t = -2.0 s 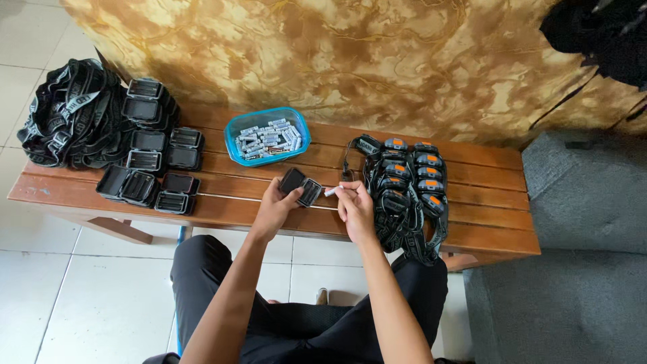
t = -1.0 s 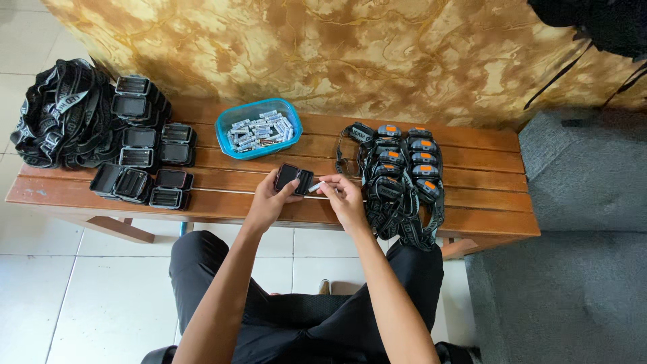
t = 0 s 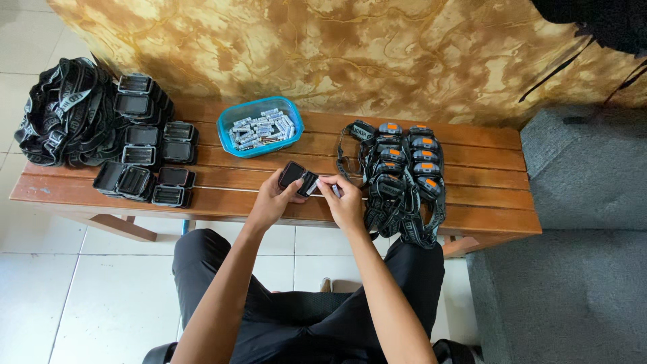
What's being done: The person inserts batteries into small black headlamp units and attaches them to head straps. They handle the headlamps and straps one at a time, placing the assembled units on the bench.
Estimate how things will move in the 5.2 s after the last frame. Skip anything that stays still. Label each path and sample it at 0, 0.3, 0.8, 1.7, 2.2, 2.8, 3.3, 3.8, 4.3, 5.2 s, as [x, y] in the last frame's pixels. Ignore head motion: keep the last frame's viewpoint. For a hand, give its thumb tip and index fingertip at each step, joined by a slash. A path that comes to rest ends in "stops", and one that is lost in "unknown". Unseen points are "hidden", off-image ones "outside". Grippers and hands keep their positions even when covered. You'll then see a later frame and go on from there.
black headlamp with orange button: [299, 179] [297, 178] [300, 175] [301, 176] [303, 177] [300, 175] [302, 174] [300, 172] [299, 173] [315, 183]
white AAA battery: [312, 188] [311, 184] [311, 186] [310, 190] [307, 192] [308, 191] [308, 191] [298, 185] [296, 186] [306, 195]
white AAA battery: [336, 190] [333, 191] [336, 193] [335, 194] [333, 195] [331, 193] [331, 193] [339, 186] [330, 191] [317, 189]
left hand: [300, 180]/[299, 177] [295, 177]/[294, 170] [298, 180]/[296, 169] [304, 188]/[302, 177] [303, 194]/[304, 181] [305, 192]/[304, 177] [304, 190]/[302, 177] [289, 175]/[297, 171] [288, 176]/[297, 171] [306, 183]/[311, 191]
right hand: [318, 181]/[318, 177] [314, 182]/[314, 178] [319, 183]/[320, 178] [316, 188]/[316, 184] [309, 193]/[311, 187] [309, 187]/[310, 185] [311, 187]/[310, 184] [339, 174]/[340, 172] [325, 180]/[328, 178] [319, 190]/[319, 181]

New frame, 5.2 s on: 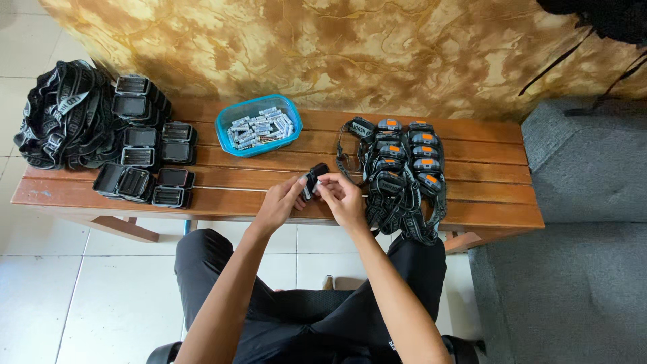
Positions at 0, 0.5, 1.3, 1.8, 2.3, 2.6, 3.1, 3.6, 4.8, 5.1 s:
black headlamp with orange button: [314, 180] [316, 179] [314, 180] [315, 180] [314, 175] [313, 175] [313, 177] [306, 182] [311, 193] [311, 193]
white AAA battery: [306, 192] [307, 194] hidden hidden hidden hidden hidden [293, 178] [307, 179] [308, 179]
white AAA battery: [316, 186] [312, 191] [307, 190] [305, 188] [305, 181] [304, 178] [305, 179] [298, 178] [308, 182] [309, 183]
left hand: [306, 180]/[311, 188] [312, 184]/[314, 177] [305, 185]/[309, 177] [304, 184]/[308, 170] [305, 187]/[306, 168] [305, 185]/[306, 169] [303, 181]/[304, 167] [299, 180]/[302, 176] [311, 188]/[311, 180] [310, 186]/[310, 185]
right hand: [319, 187]/[319, 178] [317, 186]/[315, 178] [312, 186]/[311, 178] [308, 185]/[304, 179] [311, 187]/[306, 173] [309, 182]/[304, 175] [314, 186]/[302, 177] [317, 180]/[332, 159] [317, 180]/[315, 176] [321, 175]/[315, 174]

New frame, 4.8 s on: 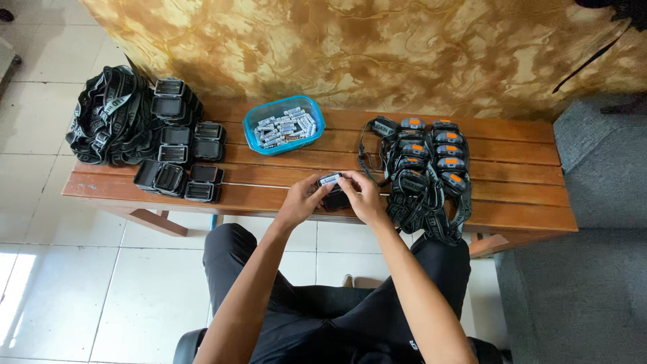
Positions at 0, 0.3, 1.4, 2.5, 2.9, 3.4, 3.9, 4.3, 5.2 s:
black headlamp with orange button: [333, 191] [332, 191] [328, 184] [318, 174] [315, 172] [318, 172] [326, 179] stops
white AAA battery: [329, 178] [329, 178] [324, 172] [307, 171] [304, 169] [306, 174] [314, 176] stops
white AAA battery: [330, 181] [330, 181] [325, 174] [311, 171] [308, 169] [310, 172] [318, 175] [325, 177] [323, 180]
white AAA battery: hidden hidden hidden hidden hidden [349, 180] [352, 184] [332, 183] [328, 183]
left hand: [332, 186]/[332, 179] [331, 184]/[331, 184] [323, 179]/[322, 173] [313, 173]/[310, 166] [312, 170]/[310, 165] [318, 174]/[317, 163] [322, 178]/[323, 166] [325, 179]/[330, 165] [322, 178]/[328, 172]
right hand: [339, 179]/[336, 175] [342, 174]/[337, 173] [310, 135]/[312, 130] [309, 136]/[311, 135] [304, 132]/[309, 130] [350, 176]/[346, 171] [350, 184]/[347, 176] [336, 195]/[331, 187] [329, 194]/[335, 159]

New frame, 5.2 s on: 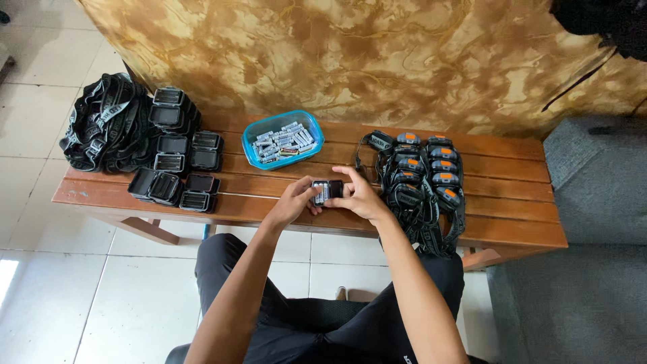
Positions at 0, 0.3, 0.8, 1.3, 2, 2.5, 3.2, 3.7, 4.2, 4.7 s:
black headlamp with orange button: [328, 191] [326, 185] [327, 189] [328, 190] [330, 184] [331, 189] [326, 189] [330, 188] [341, 196] [363, 181]
right hand: [327, 204]/[333, 170] [328, 194]/[336, 184] [326, 200]/[331, 193] [328, 198]/[332, 190] [341, 190]/[342, 180] [328, 202]/[337, 184] [326, 204]/[332, 191] [338, 194]/[337, 184] [332, 199]/[333, 178] [347, 191]/[357, 176]

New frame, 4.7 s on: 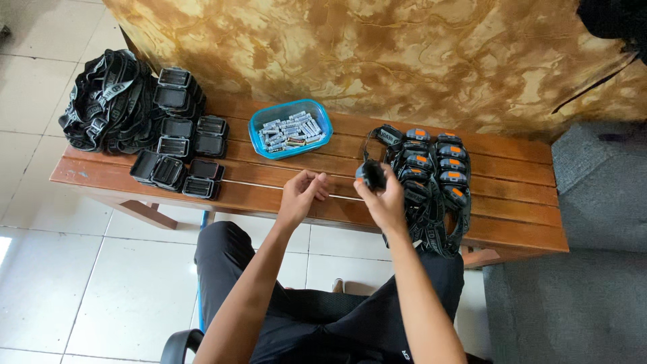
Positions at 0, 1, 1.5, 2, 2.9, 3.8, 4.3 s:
black headlamp with orange button: [371, 175] [407, 145] [403, 147] [393, 152] [336, 183] [342, 191] [340, 191]
left hand: [323, 175]/[325, 180] [319, 176]/[321, 184] [318, 174]/[321, 183] [321, 175]/[323, 181] [321, 177]/[333, 168] [341, 192]/[338, 179] [339, 190]/[336, 178]
right hand: [354, 184]/[366, 169] [393, 148]/[406, 131] [390, 151]/[402, 133] [382, 155]/[393, 138] [341, 187]/[348, 168] [342, 181]/[344, 184] [339, 180]/[342, 185]

